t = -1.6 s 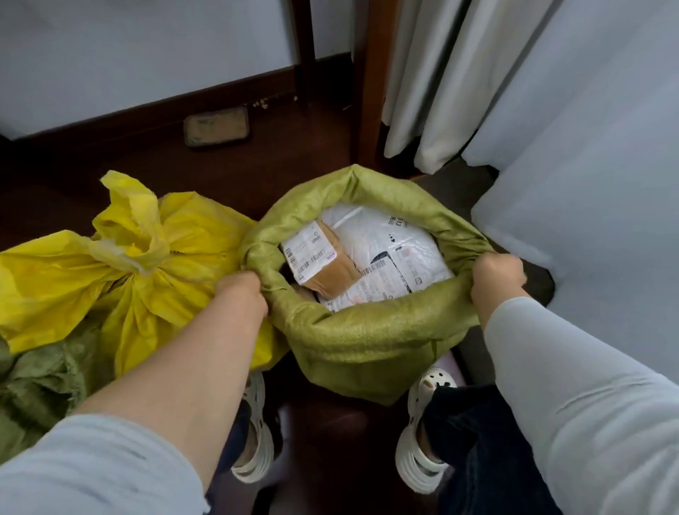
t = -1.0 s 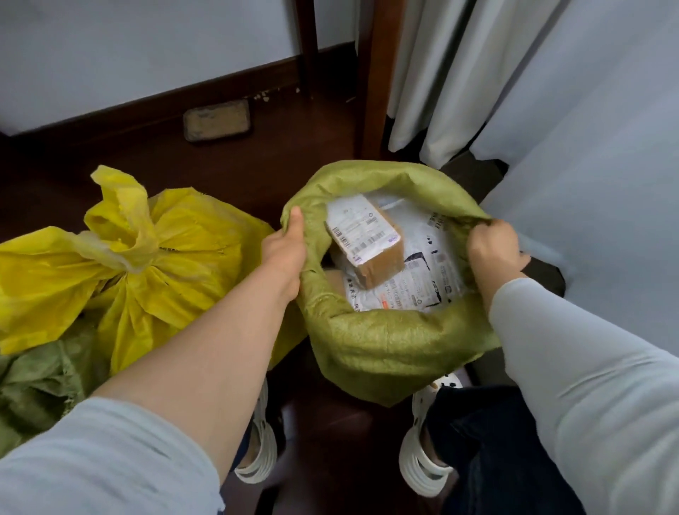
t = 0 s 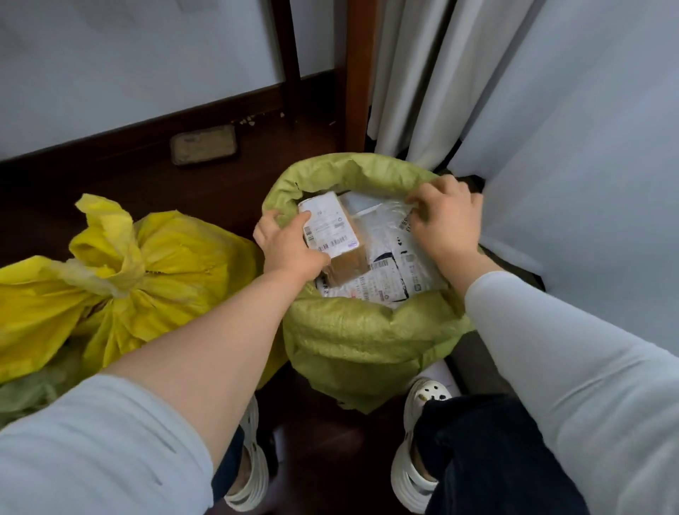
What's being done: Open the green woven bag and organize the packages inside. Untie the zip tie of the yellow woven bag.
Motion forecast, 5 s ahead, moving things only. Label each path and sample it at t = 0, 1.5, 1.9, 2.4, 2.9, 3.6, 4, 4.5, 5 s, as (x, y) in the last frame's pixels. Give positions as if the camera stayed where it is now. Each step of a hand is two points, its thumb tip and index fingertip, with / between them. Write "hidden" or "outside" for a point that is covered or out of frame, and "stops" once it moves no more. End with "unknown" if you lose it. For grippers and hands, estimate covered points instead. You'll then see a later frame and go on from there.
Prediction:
light green woven bag: (366, 281) (385, 239) stops
yellow woven bag: (133, 292) (48, 384) (69, 358) (70, 348) (66, 352) (70, 345) (91, 333) (97, 331) (111, 329)
left hand: (329, 251)/(305, 208) outside (107, 312)/outside (14, 289)/(20, 321) (86, 315)/(18, 267) (67, 309)/(71, 287) (203, 363)/(199, 320) (157, 337)/(165, 303) (173, 350)/(193, 321)
right hand: (417, 206)/(413, 193) (65, 255)/(108, 223) (88, 284)/(112, 243) (132, 285)/(109, 253) (68, 271)/(70, 283) (78, 261)/(123, 254) (103, 303)/(165, 259) (172, 308)/(177, 284) (189, 276)/(199, 264)

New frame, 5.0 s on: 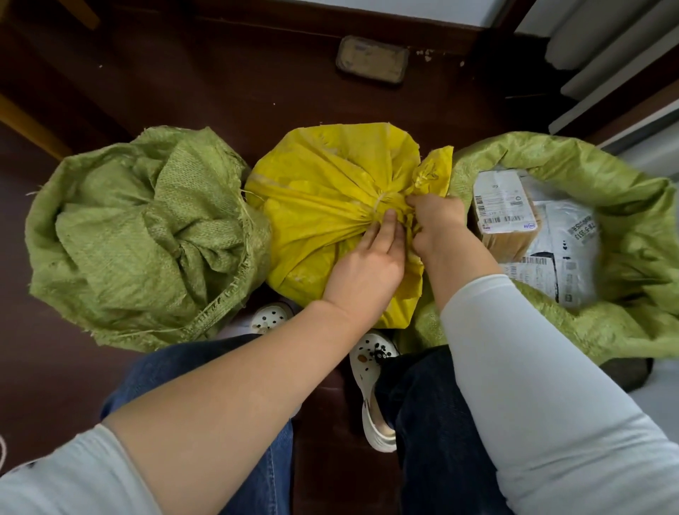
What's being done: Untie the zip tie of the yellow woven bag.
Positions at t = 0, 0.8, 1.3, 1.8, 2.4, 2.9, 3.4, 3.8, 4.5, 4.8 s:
yellow woven bag: (339, 218) (335, 221) (321, 224) (321, 219) (320, 216) (317, 210) (321, 211) (325, 213) stops
white zip tie: (378, 202) (378, 202) (378, 202) (333, 181) (334, 183) (330, 175) (332, 183) (334, 183) hidden hidden
left hand: (379, 265)/(387, 244) (359, 230)/(355, 139) (264, 141)/(297, 96) (301, 186)/(325, 137) (313, 160)/(316, 132) (323, 171)/(324, 167) (331, 186)/(331, 178) (335, 185)/(328, 182) (329, 192)/(325, 180) (330, 189)/(320, 174)
right hand: (403, 199)/(414, 191) (390, 144)/(349, 157) (317, 216)/(324, 169) (339, 192)/(335, 178) (324, 190)/(338, 186) (331, 173)/(328, 153) (341, 174)/(335, 175) (336, 180)/(327, 174) (343, 168)/(345, 169) (350, 165)/(348, 172)

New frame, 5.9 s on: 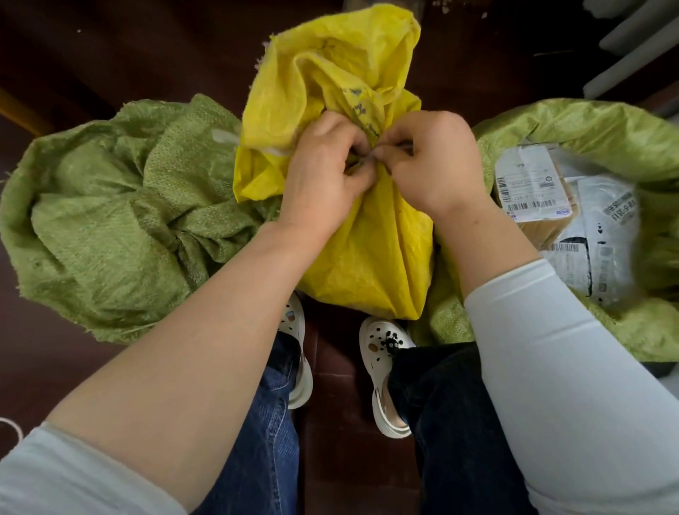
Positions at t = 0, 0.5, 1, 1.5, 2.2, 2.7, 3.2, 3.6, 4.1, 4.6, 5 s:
yellow woven bag: (355, 191) (354, 180) (357, 189) (355, 189) (358, 171) (357, 163) (360, 161) (360, 165) (357, 171) stops
white zip tie: (368, 155) (370, 147) (367, 140) (368, 140) (372, 136) (370, 131) (376, 125) (375, 130) (365, 137) (373, 129) (365, 131)
left hand: (372, 159)/(362, 157) (366, 152)/(360, 150) (363, 141)/(358, 136) (367, 139)/(367, 138) (365, 143)/(364, 137) (365, 135)/(364, 129) (365, 131)/(368, 124) (368, 124)/(368, 120) (364, 139)/(361, 133) (372, 128)/(372, 125) (371, 143)/(362, 112)
right hand: (378, 144)/(376, 144) (373, 143)/(378, 150) (368, 138)/(370, 143) (368, 142)/(373, 143) (374, 135)/(368, 136) (371, 130)/(367, 132) (375, 122)/(374, 120) (379, 132)/(381, 135) (370, 132)/(363, 133) (379, 128)/(377, 129) (380, 120)/(384, 120)

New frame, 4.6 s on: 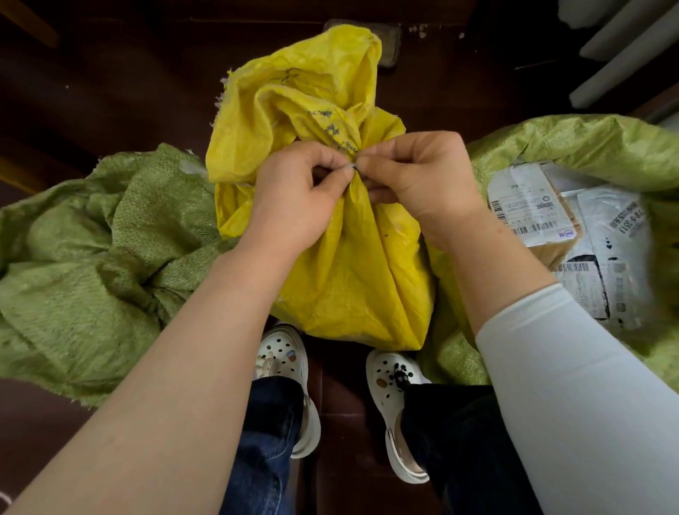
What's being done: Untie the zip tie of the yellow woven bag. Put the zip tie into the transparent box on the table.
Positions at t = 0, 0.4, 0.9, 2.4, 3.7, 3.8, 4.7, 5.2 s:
white zip tie: (353, 166) (345, 168) (349, 175) (351, 170) (492, 99) (583, 68) hidden hidden
left hand: (352, 164)/(352, 161) (353, 179)/(340, 148) (366, 205)/(328, 149) (342, 165)/(340, 160) (432, 139)/(391, 58) (501, 69)/(472, 23) unknown
right hand: (359, 164)/(357, 166) (361, 154)/(364, 154) (367, 167)/(365, 166) (356, 169)/(350, 164) (608, 86)/(613, 79) outside unknown

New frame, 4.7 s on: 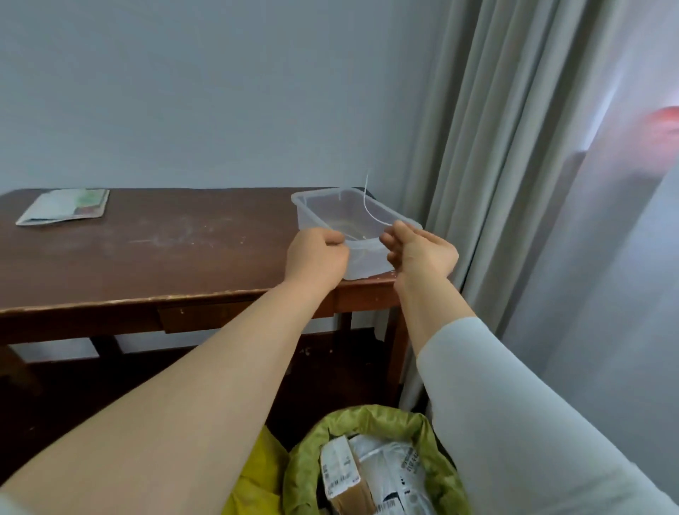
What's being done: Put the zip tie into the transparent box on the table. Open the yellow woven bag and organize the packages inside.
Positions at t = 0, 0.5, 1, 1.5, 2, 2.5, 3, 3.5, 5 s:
yellow woven bag: (258, 478) (258, 478) (258, 478) outside outside outside outside outside outside
left hand: (340, 247)/(343, 233) (310, 272)/(308, 256) (201, 400)/(200, 383) (185, 463)/(129, 437) (174, 468)/(163, 457) (192, 452)/(115, 433) (181, 444)/(176, 460) (71, 462)/(74, 496) outside
right hand: (392, 227)/(394, 228) (378, 242)/(371, 231) (254, 388)/(246, 387) (209, 434)/(213, 444) (213, 458)/(218, 456) (236, 436)/(249, 430) (186, 454)/(217, 410) outside (321, 437)/(338, 416)

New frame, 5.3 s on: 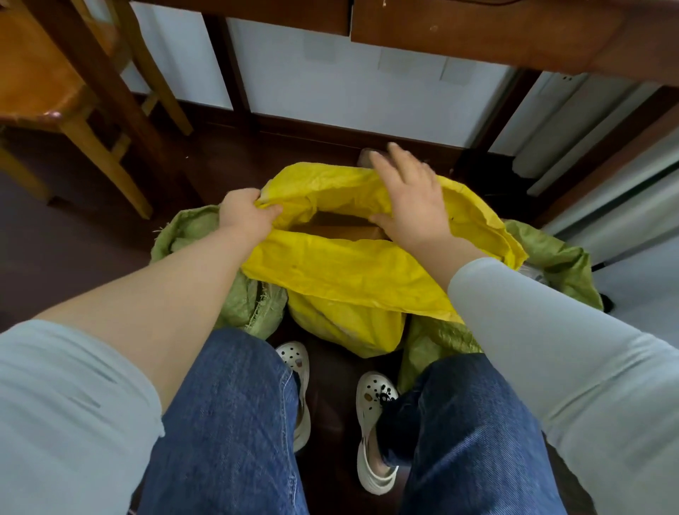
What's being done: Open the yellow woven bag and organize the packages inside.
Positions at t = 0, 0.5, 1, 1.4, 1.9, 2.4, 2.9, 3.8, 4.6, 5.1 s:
yellow woven bag: (355, 260) (340, 279) (348, 283) (353, 279) (346, 286) (344, 282) (346, 286) (334, 262) (367, 217) (365, 220)
left hand: (285, 207)/(273, 205) (285, 217)/(287, 226) (312, 203)/(288, 224) (281, 194)/(278, 214) (356, 208)/(346, 178) (334, 175)/(329, 198) (358, 181)/(356, 170) (335, 156)/(311, 160) (360, 207)/(314, 164) (307, 237)/(314, 255)
right hand: (375, 214)/(377, 148) (331, 211)/(308, 209) (332, 191)/(334, 178) (366, 215)/(359, 209) (350, 184)/(357, 196) (415, 237)/(412, 224) (407, 223)/(412, 235) (414, 239)/(411, 243) (411, 248)/(405, 242) (405, 256)/(407, 246)

